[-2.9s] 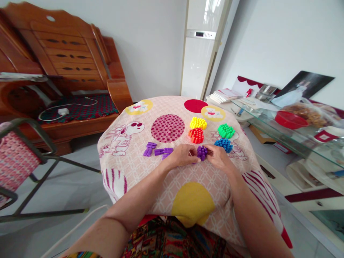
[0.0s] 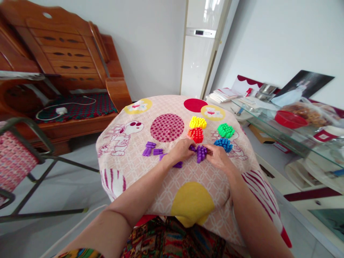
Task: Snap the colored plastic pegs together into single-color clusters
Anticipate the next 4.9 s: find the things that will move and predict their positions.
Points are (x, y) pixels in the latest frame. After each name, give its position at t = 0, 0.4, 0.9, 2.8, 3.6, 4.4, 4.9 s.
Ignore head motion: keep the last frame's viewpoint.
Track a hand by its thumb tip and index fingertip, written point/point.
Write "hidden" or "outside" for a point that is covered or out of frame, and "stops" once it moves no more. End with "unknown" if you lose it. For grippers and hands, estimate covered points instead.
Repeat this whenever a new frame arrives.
purple peg: (151, 145) (151, 145) (151, 145) hidden (184, 147) hidden hidden
purple peg: (158, 152) (158, 152) (158, 152) (158, 152) (158, 152) (164, 146) (168, 143)
left hand: (192, 152)/(195, 148) (194, 152)/(198, 145) (176, 143)/(179, 139) (172, 151)/(175, 149) (182, 151)/(187, 147) (173, 144)/(176, 140) (169, 147)/(171, 144)

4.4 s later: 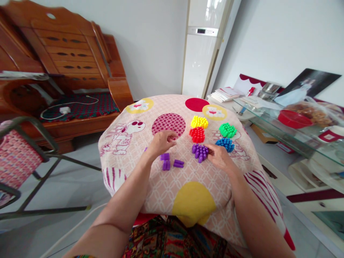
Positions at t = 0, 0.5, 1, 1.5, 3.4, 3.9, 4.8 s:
purple peg: (165, 146) (169, 142) (193, 152) hidden hidden hidden hidden
purple peg: (146, 150) (146, 150) (146, 150) (149, 154) (188, 152) hidden hidden
purple peg: (178, 163) (178, 163) (178, 163) (178, 163) hidden hidden (192, 157)
left hand: (175, 143)/(177, 139) (170, 146)/(172, 144) (193, 156)/(196, 152) (158, 148)/(160, 142) (186, 157)/(189, 154) (185, 155)/(187, 150) (189, 158)/(194, 158)

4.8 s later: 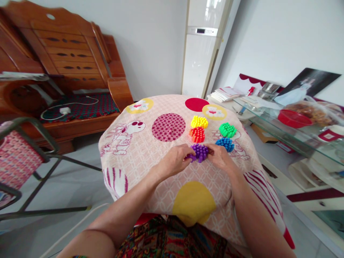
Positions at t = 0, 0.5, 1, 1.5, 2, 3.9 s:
purple peg: (167, 166) (167, 166) (168, 165) (188, 149) (189, 149) hidden
left hand: (189, 158)/(194, 157) (195, 161)/(198, 159) (169, 169)/(172, 163) (186, 154)/(189, 148) (185, 153)/(194, 146) (207, 196)/(208, 187)
right hand: (208, 154)/(199, 147) (208, 154)/(198, 147) (209, 154)/(199, 147) (209, 155)/(199, 146) (209, 155)/(199, 147) (206, 187)/(198, 183)

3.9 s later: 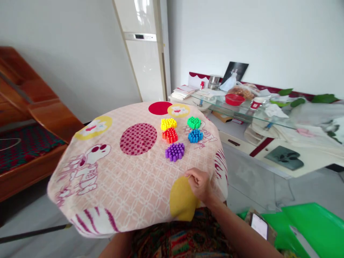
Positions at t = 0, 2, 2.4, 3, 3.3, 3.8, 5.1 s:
purple peg cluster: (175, 151) (175, 151) (175, 151) (161, 146) (144, 154) (146, 155) hidden
blue peg cluster: (196, 136) (196, 136) (193, 136) (173, 145) (157, 151) (160, 155) (152, 164)
red peg cluster: (170, 135) (170, 135) (170, 135) (170, 135) (150, 134) (151, 136) (139, 134)
yellow peg cluster: (168, 124) (168, 124) (168, 124) (168, 124) (168, 124) (168, 124) (143, 141)
green peg cluster: (194, 123) (194, 123) (194, 123) (194, 123) (194, 123) (191, 127) (168, 141)
right hand: (192, 177)/(184, 177) (204, 130)/(202, 128) (199, 130)/(197, 133) (171, 131)/(172, 130) (154, 127)/(153, 125) (191, 117)/(191, 119) (155, 172)/(144, 164)

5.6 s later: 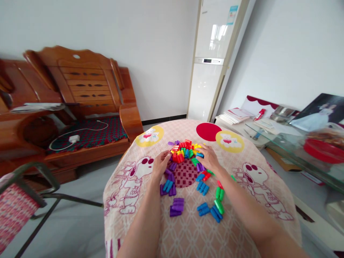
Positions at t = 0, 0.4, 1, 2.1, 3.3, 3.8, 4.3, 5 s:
yellow peg: hidden hidden hidden hidden hidden hidden (197, 170) (205, 164)
left hand: (170, 153)/(170, 151) (170, 152)/(171, 151) (179, 150)/(183, 147) (174, 157)/(176, 150) (192, 176)/(190, 154) (186, 164)/(191, 153) (179, 153)/(181, 150) (198, 176)/(203, 172)
right hand: (197, 157)/(194, 150) (197, 146)/(198, 144) (188, 188)/(182, 183) (189, 166)/(190, 165) (202, 165)/(198, 163) (218, 159)/(211, 154) (196, 173)/(195, 168) (205, 167)/(203, 166)

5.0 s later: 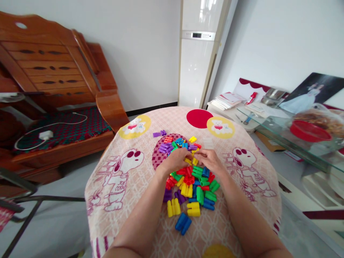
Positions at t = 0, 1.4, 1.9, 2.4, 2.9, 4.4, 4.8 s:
yellow peg: (195, 153) (235, 146) stops
yellow peg: hidden (196, 151) (196, 149) (200, 151) (208, 150) (232, 147) (232, 147)
left hand: (188, 165)/(193, 161) (179, 147)/(181, 145) (182, 154)/(186, 149) (180, 153)/(184, 148) (180, 153)/(184, 147) (178, 152)/(182, 147) (170, 146)/(174, 143)
right hand: (194, 156)/(193, 154) (207, 148)/(202, 147) (200, 152)/(196, 149) (198, 152)/(196, 150) (208, 153)/(204, 148) (193, 162)/(191, 158) (187, 179)/(187, 181)

